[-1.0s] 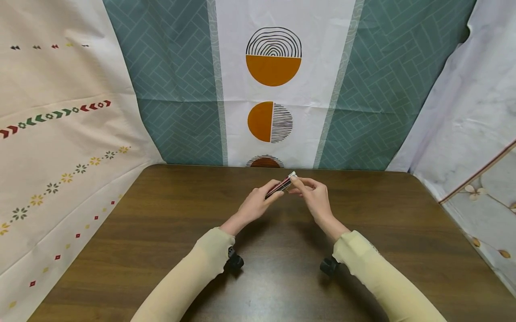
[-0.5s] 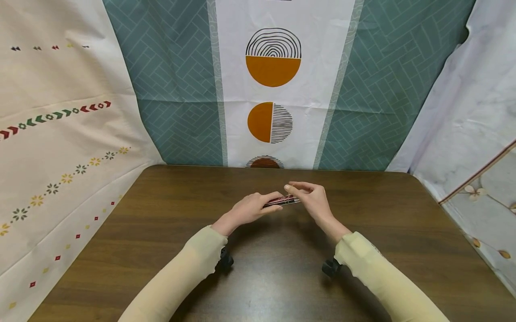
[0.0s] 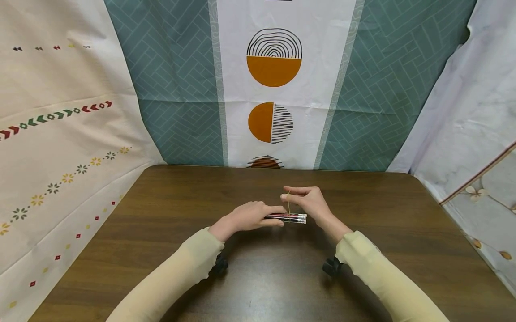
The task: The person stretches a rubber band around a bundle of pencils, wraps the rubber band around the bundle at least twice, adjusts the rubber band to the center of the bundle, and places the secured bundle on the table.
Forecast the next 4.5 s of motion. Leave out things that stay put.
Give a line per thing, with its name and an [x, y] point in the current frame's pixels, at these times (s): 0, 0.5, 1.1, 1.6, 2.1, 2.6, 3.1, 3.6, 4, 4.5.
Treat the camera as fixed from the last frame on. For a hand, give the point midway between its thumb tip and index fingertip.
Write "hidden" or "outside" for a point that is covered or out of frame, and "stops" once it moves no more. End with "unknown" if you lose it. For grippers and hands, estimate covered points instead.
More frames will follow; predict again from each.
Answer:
bundle of pencils: [274, 217] [275, 218] [269, 196] [268, 200] [272, 197] [273, 199] [274, 206] [280, 206] stops
rubber band: [289, 207] [290, 210] [283, 182] [292, 189] [290, 193] [289, 197] [291, 204] [300, 206] stops
left hand: [283, 222] [283, 224] [276, 194] [276, 199] [278, 201] [279, 206] [281, 213] [272, 213] stops
right hand: [281, 192] [281, 193] [289, 176] [286, 184] [285, 190] [285, 198] [289, 206] [302, 206] [301, 207] [294, 208]

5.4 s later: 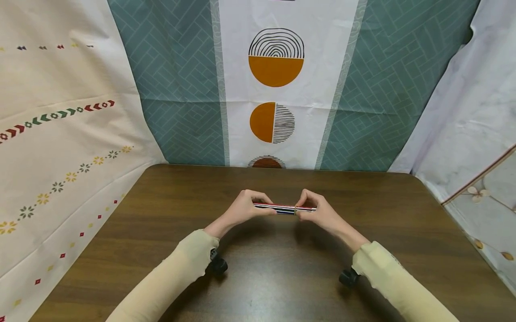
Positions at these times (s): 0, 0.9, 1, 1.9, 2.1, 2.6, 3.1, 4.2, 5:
bundle of pencils: [284, 209] [286, 209] [286, 209] [285, 204] [287, 202] [290, 197] [288, 191] [288, 197] [288, 197]
rubber band: [295, 210] [294, 211] [294, 210] [287, 205] [289, 203] [291, 197] [289, 191] [290, 197] [290, 197]
left hand: [273, 212] [277, 212] [278, 212] [270, 206] [264, 202] [261, 194] [260, 189] [261, 193] [261, 193]
right hand: [295, 211] [295, 213] [293, 213] [300, 206] [308, 205] [312, 199] [308, 192] [311, 198] [311, 196]

